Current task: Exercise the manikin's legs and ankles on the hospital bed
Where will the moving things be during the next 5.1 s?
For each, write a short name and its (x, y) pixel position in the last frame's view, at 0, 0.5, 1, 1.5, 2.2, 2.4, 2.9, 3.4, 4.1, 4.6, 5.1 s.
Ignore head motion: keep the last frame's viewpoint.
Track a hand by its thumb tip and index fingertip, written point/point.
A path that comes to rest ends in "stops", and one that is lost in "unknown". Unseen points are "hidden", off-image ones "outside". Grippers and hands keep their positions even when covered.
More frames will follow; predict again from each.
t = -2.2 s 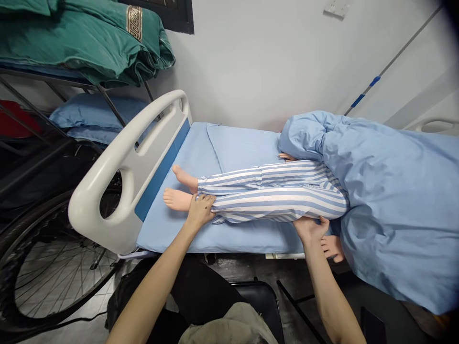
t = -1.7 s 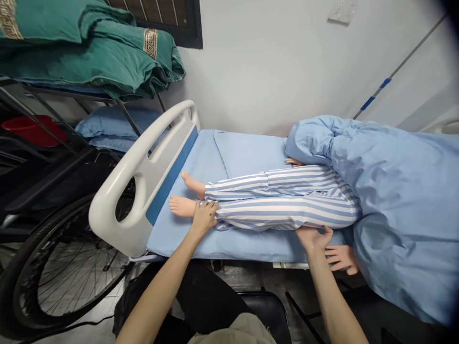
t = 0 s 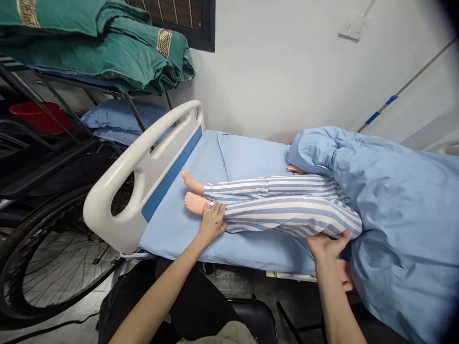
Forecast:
manikin's left leg in striped pyjamas: (273, 212) (277, 214) (270, 223) (263, 227) (265, 226) (263, 228) (262, 226) stops
left hand: (222, 221)/(226, 207) (232, 219)/(236, 205) (214, 222)/(218, 211) (206, 227)/(212, 217) (195, 235)/(187, 226) (204, 231)/(198, 230) (184, 233)/(183, 233) (177, 240)/(179, 239) (183, 239)/(183, 239) (183, 234)/(183, 238) (182, 232)/(181, 238)

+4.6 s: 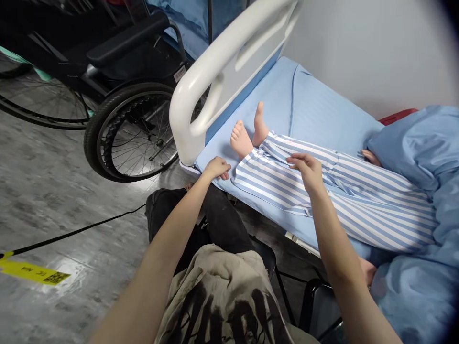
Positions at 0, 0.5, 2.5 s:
right hand: (291, 158)/(290, 156) (267, 122)/(264, 132) (259, 137)/(262, 136)

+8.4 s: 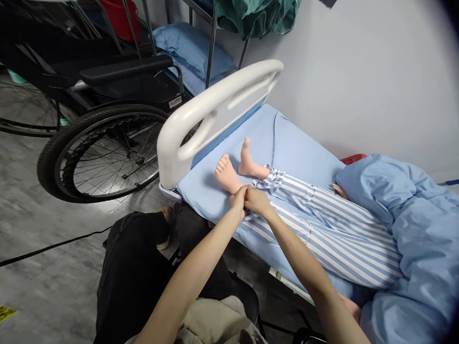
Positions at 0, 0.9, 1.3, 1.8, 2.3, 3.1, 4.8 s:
left hand: (248, 186)/(245, 190) (246, 183)/(245, 187) (248, 184)/(245, 188) (245, 188)/(244, 189) (246, 185)/(242, 187) (244, 182)/(241, 188) (227, 170)/(223, 155)
right hand: (245, 200)/(246, 191) (243, 195)/(245, 191) (244, 198)/(245, 195) (246, 191)/(247, 192) (240, 198)/(241, 195) (239, 191)/(242, 187) (225, 182)/(227, 169)

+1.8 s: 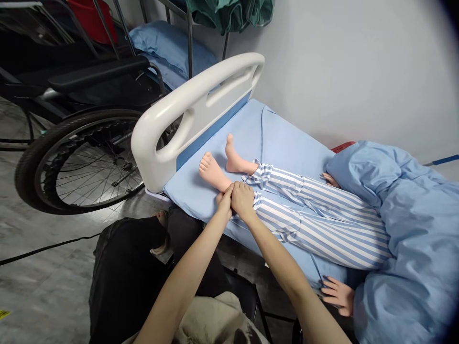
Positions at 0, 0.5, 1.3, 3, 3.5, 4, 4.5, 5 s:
left hand: (232, 186)/(232, 187) (233, 182)/(230, 185) (231, 180)/(229, 186) (209, 169)/(203, 155) (208, 167)/(207, 153) (228, 148)/(225, 144) unknown
right hand: (234, 189)/(235, 190) (229, 196)/(231, 193) (227, 190)/(230, 185) (210, 182)/(212, 169) (231, 166)/(238, 165) unknown

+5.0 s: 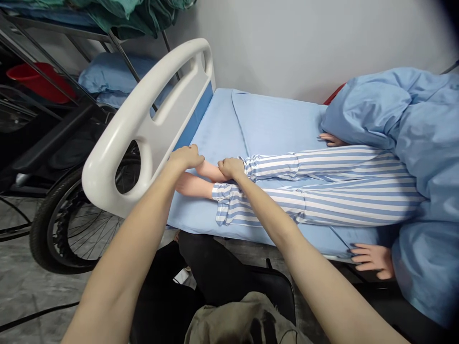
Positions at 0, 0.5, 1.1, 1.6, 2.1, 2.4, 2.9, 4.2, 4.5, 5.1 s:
manikin's left leg in striped pyjamas: (294, 204) (294, 204) (294, 204) (294, 204) (294, 204) (294, 204) (294, 204) (294, 204) (294, 204) (289, 214)
left hand: (199, 159)/(194, 157) (209, 164)/(205, 165) (204, 160)/(202, 160) (203, 159)/(199, 162) (208, 166)/(207, 161) (203, 161)/(203, 163) (204, 157)/(201, 158) (209, 164)/(210, 166) (208, 174)/(212, 175) (180, 182)/(179, 176)
right hand: (220, 162)/(223, 167) (220, 162)/(223, 168) (221, 162)/(223, 167) (221, 162)/(223, 167) (222, 162)/(223, 167) (222, 162)/(224, 167) (221, 162)/(224, 167) (223, 162)/(225, 167) (222, 162)/(225, 166) (215, 180)/(212, 177)

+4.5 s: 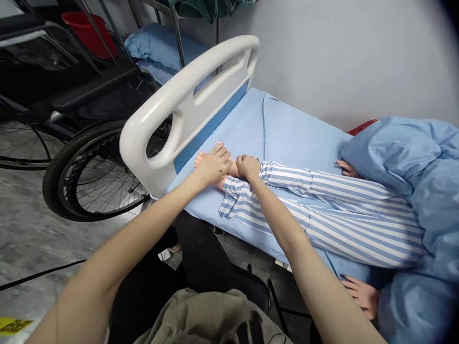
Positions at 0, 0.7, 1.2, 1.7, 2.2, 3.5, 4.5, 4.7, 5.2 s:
manikin's left leg in striped pyjamas: (300, 219) (295, 227) (294, 220) (294, 226) stops
left hand: (228, 165)/(230, 168) (201, 165)/(200, 160) (198, 162)/(196, 161) (199, 167)/(199, 161) (204, 161)/(202, 163) (220, 177)/(219, 181) (201, 160)/(206, 167) (203, 164)/(205, 166) (209, 162)/(211, 168)
right hand: (241, 159)/(241, 164) (231, 174)/(229, 170) (220, 177)/(218, 183) (222, 179)/(221, 181) (222, 178)/(222, 183) unknown

